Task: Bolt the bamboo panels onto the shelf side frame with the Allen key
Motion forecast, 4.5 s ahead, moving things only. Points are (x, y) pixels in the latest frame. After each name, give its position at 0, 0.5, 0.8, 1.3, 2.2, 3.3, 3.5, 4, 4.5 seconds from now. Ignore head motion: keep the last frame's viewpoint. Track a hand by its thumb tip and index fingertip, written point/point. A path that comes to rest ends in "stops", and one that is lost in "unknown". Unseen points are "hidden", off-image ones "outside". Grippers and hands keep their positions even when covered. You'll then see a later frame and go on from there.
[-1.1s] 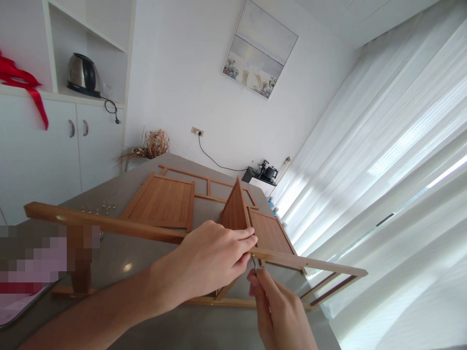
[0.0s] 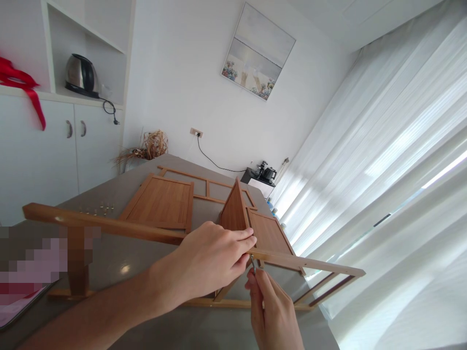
right hand: (256, 281)/(249, 289) (258, 282)/(252, 293) (242, 273)/(226, 301) (249, 285)/(245, 300) (263, 277)/(259, 293) (280, 279)/(267, 287) (269, 277)/(266, 293) (287, 281)/(270, 280) (295, 280)/(274, 278)

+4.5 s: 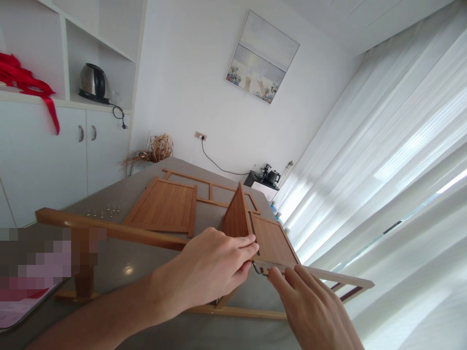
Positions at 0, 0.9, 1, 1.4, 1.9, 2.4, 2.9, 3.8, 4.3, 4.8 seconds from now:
small metal Allen key: (259, 272) (253, 273) (254, 274) (250, 280) (255, 270) (254, 274) (247, 282) (256, 272) (253, 273) (253, 280)
right hand: (299, 289)/(277, 286) (244, 285)/(241, 313) (242, 283)/(235, 316) (246, 293)/(241, 316) (258, 288)/(251, 301) (250, 283)/(246, 306) (236, 288)/(228, 314) (261, 287)/(255, 299) (243, 280)/(239, 307) (244, 290)/(237, 306)

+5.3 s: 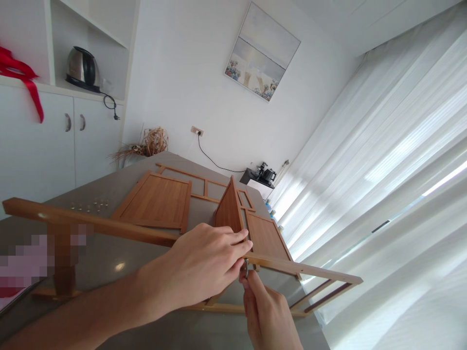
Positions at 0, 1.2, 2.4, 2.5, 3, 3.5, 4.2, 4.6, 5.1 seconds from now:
small metal Allen key: (247, 268) (244, 272) (248, 270) (246, 269) (244, 277) (250, 269) stops
right hand: (250, 284)/(241, 293) (229, 281)/(222, 309) (243, 279)/(238, 301) (234, 278)/(230, 305) (231, 288)/(223, 309) (249, 283)/(242, 297) (253, 284)/(255, 303) (233, 277)/(224, 305) (241, 282)/(236, 301)

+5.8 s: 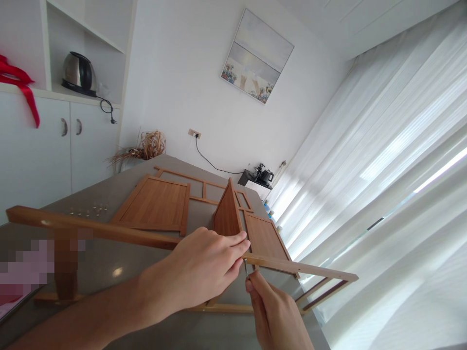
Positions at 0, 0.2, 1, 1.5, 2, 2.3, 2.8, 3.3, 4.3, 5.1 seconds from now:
right hand: (249, 283)/(251, 303) (245, 281)/(247, 304) (232, 279)/(227, 302) (241, 282)/(242, 303) (249, 280)/(253, 301) (234, 278)/(235, 311) (236, 288)/(231, 308) (243, 282)/(242, 300) (257, 282)/(254, 294) (290, 288)/(270, 287)

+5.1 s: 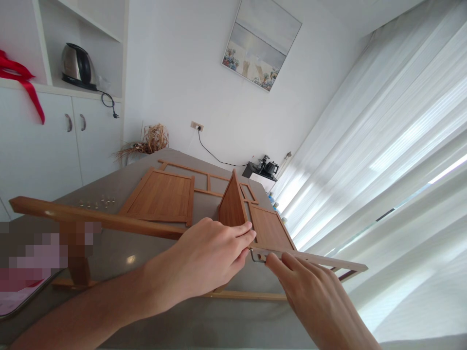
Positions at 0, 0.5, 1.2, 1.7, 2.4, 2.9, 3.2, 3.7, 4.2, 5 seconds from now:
right hand: (297, 279)/(277, 278) (277, 271)/(270, 280) (264, 272)/(262, 285) (262, 273)/(254, 276) (267, 268)/(264, 277) (284, 270)/(272, 277) (300, 280)/(276, 272) (297, 270)/(276, 273) (270, 266)/(276, 281) (266, 271)/(258, 266)

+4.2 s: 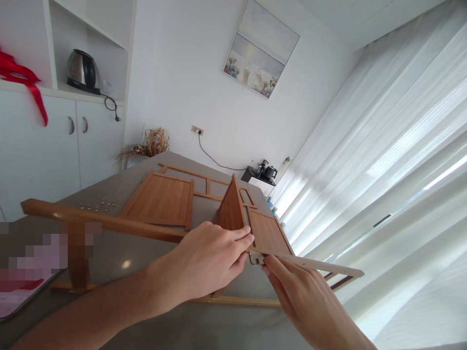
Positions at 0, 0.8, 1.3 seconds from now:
right hand: (268, 270)/(274, 285) (264, 274)/(256, 270) (262, 273)/(255, 265)

